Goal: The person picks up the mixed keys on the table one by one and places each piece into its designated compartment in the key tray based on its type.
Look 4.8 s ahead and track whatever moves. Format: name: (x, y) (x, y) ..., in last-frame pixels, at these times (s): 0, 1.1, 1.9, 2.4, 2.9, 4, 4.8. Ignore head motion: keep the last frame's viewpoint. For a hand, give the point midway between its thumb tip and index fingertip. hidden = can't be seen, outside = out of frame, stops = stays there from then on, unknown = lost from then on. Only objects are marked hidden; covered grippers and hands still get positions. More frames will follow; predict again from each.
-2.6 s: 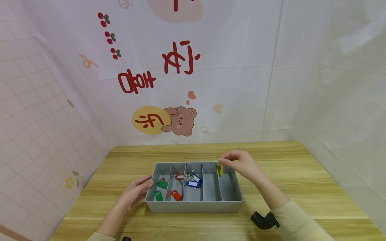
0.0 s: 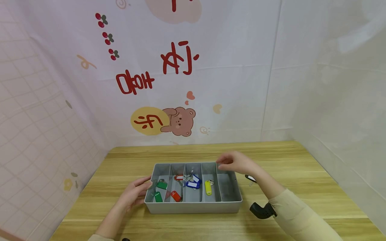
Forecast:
right hand: (218, 166) (237, 168) (248, 170) (254, 172) (259, 175) (258, 182) (258, 181)

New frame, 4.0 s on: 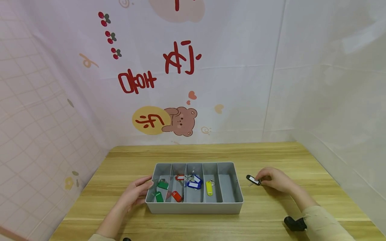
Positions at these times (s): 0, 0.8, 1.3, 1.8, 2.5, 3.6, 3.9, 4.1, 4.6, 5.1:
key with black tag: (254, 180) (253, 179) (254, 177) (256, 174) (257, 170) (248, 162) (244, 163) (241, 163) (235, 168) (231, 172)
right hand: (260, 183) (259, 182) (261, 177) (262, 173) (262, 167) (252, 156) (247, 156) (244, 156) (238, 160) (233, 166)

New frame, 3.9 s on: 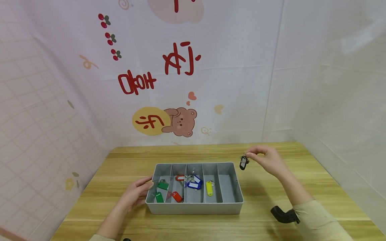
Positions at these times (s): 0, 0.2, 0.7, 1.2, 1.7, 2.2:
key with black tag: (244, 163) (241, 163) (235, 168) (231, 172) (230, 178) (225, 189)
right hand: (247, 156) (244, 156) (238, 160) (233, 166) (231, 171) unknown

